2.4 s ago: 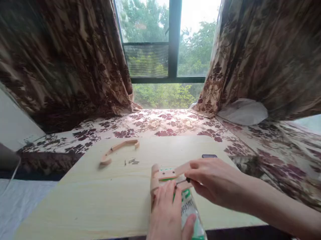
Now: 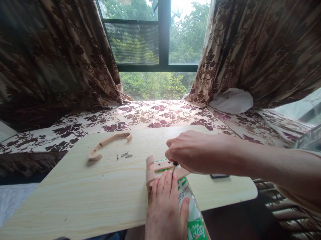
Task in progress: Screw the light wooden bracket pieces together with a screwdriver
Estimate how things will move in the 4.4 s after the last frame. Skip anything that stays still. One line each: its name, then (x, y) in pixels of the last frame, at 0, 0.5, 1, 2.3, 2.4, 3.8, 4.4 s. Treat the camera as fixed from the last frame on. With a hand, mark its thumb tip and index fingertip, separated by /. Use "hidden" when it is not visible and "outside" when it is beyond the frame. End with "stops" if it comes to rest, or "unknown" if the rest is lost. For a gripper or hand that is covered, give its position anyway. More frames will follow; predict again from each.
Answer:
right hand: (183, 158)/(183, 165) (181, 161)/(185, 168) (180, 161)/(183, 162) (186, 159)/(184, 166) (183, 160)/(184, 167) (184, 161)/(184, 165) (180, 160)/(177, 162)

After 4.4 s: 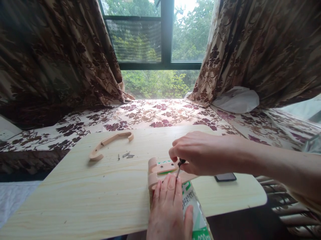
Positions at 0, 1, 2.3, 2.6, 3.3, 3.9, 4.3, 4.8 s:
black-handled screwdriver: (181, 162) (179, 168) (179, 166) (181, 168) (184, 165) (183, 165) (180, 170) (183, 166)
left hand: (188, 206)/(180, 179) (188, 205)/(179, 179) (189, 204)/(179, 178) (188, 204)/(179, 179) (187, 204)/(180, 178) (189, 204)/(179, 178) (186, 203)/(179, 178) (187, 200)/(180, 180)
right hand: (186, 162)/(182, 164) (184, 167)/(191, 170) (189, 162)/(189, 169) (189, 166)/(191, 169) (190, 162)/(185, 166) (188, 166)/(183, 167) (189, 169)/(187, 173) (188, 172)/(184, 175)

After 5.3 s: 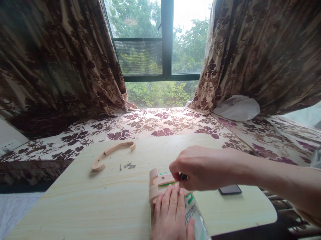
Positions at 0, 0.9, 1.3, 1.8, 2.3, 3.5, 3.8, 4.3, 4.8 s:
black-handled screwdriver: (183, 177) (178, 181) (179, 183) (182, 179) (184, 179) (180, 183) (179, 187) stops
left hand: (191, 217)/(182, 192) (192, 218)/(181, 191) (192, 219)/(182, 190) (193, 217)/(181, 190) (190, 216)/(182, 191) (185, 217)/(180, 192) (191, 217)/(181, 191) (194, 219)/(181, 191) (193, 215)/(181, 192)
right hand: (184, 184)/(181, 184) (183, 180)/(187, 184) (188, 179)/(191, 187) (191, 176)/(192, 181) (190, 178)/(189, 180) (189, 183)/(188, 185) (187, 184)/(190, 188) (185, 183)/(187, 187) (185, 185)/(186, 187)

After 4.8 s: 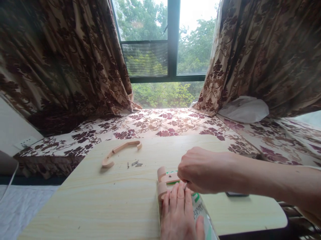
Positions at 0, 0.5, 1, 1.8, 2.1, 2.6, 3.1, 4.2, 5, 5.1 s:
black-handled screwdriver: (186, 184) (186, 184) (186, 184) (186, 184) (186, 184) (186, 184) (185, 184) (184, 179) (182, 163) (178, 161)
left hand: (200, 212)/(187, 190) (199, 211)/(188, 191) (197, 211)/(188, 190) (197, 211)/(188, 190) (203, 212)/(187, 192) (195, 206)/(187, 190) (204, 214)/(188, 191) (197, 210)/(187, 189) unknown
right hand: (193, 182)/(194, 185) (192, 183)/(194, 186) (192, 182)/(194, 185) (192, 182)/(194, 185) (192, 182)/(193, 185) (193, 184)/(193, 186) (193, 183)/(192, 184) (189, 178)/(189, 179) (178, 163)/(173, 158) (174, 158)/(169, 155)

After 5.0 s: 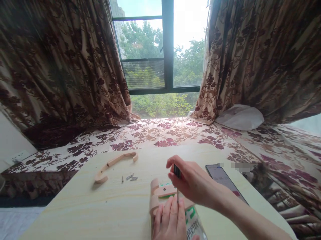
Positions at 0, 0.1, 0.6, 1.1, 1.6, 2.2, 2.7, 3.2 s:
black-handled screwdriver: (177, 176) (173, 174) (166, 163) (168, 163) (168, 162) (167, 164) (168, 164) (171, 164)
right hand: (174, 176)/(168, 170) (169, 171)/(164, 167) (163, 161)/(160, 160) (165, 162)/(163, 161) (166, 161)/(164, 161) (165, 163)/(163, 162) (167, 163)/(164, 161) (169, 163)/(165, 161)

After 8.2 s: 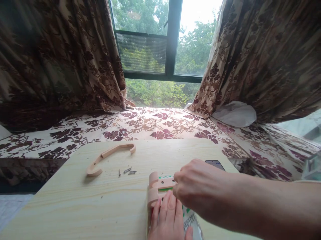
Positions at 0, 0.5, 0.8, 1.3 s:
left hand: (185, 219)/(178, 203) (186, 219)/(178, 200) (184, 218)/(178, 199) (190, 222)/(180, 201)
right hand: (191, 195)/(194, 206) (190, 191)/(198, 201) (190, 189)/(190, 196) (193, 189)/(192, 196)

